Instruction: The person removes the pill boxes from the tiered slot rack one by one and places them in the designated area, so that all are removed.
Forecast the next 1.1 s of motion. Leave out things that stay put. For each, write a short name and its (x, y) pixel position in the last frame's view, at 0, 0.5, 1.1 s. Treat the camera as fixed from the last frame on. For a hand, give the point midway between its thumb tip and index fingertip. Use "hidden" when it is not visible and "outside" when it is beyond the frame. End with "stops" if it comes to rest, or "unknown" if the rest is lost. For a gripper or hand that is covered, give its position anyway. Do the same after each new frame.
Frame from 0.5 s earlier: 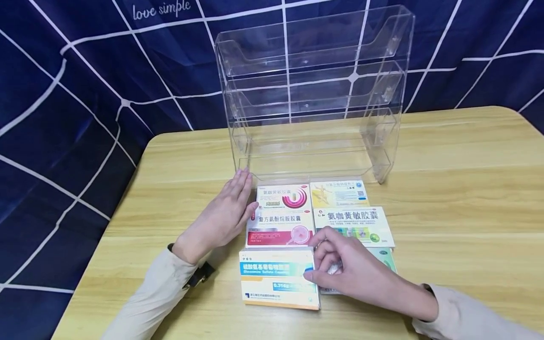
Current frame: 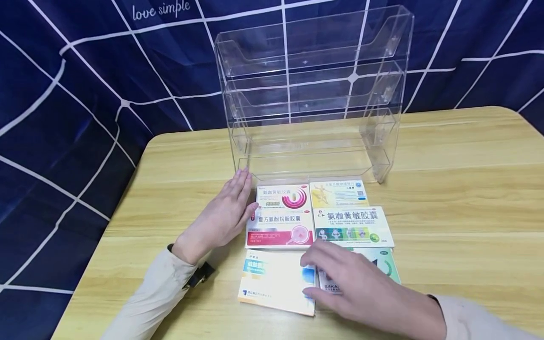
right hand: (309, 281) (294, 312) (289, 312)

